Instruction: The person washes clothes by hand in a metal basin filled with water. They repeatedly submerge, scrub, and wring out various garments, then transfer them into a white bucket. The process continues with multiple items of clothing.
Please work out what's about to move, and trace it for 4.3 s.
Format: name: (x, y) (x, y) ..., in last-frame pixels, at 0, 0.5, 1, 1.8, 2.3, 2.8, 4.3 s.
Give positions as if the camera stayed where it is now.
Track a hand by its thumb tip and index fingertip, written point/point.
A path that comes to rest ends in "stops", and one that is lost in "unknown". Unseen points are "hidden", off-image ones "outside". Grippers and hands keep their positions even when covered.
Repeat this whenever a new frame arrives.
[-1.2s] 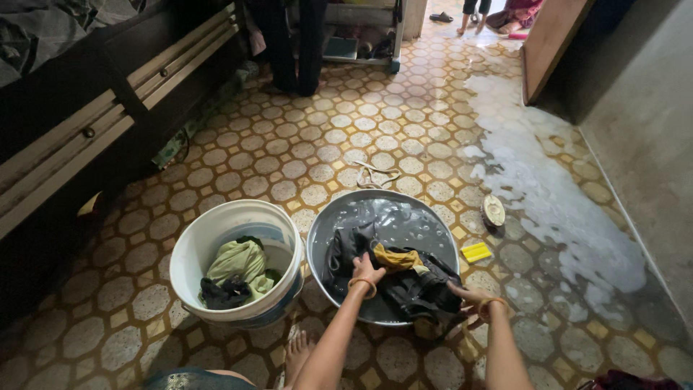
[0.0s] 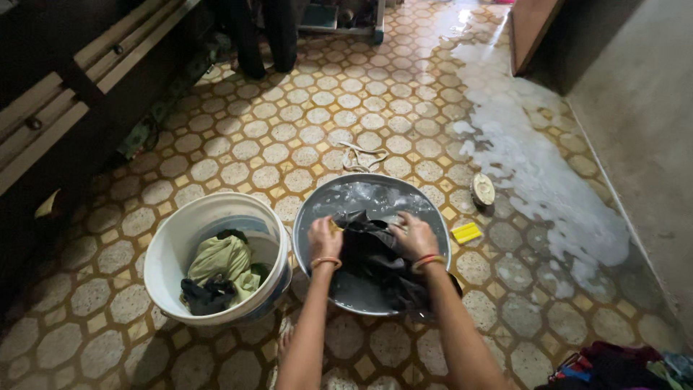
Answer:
black garment with mustard-yellow patch: (379, 258) (370, 247) (368, 249) (368, 263) (371, 262) (362, 249) (370, 261)
left hand: (339, 229)/(331, 216) (351, 260)/(348, 239) (345, 268)/(345, 248) (354, 241)/(342, 240) (353, 248)/(336, 237) (350, 268)/(338, 242) (342, 253)/(333, 255)
right hand: (388, 235)/(396, 217) (380, 280)/(388, 246) (380, 264)/(378, 247) (417, 258)/(430, 246) (418, 253)/(427, 249) (386, 248)/(388, 238) (420, 232)/(420, 249)

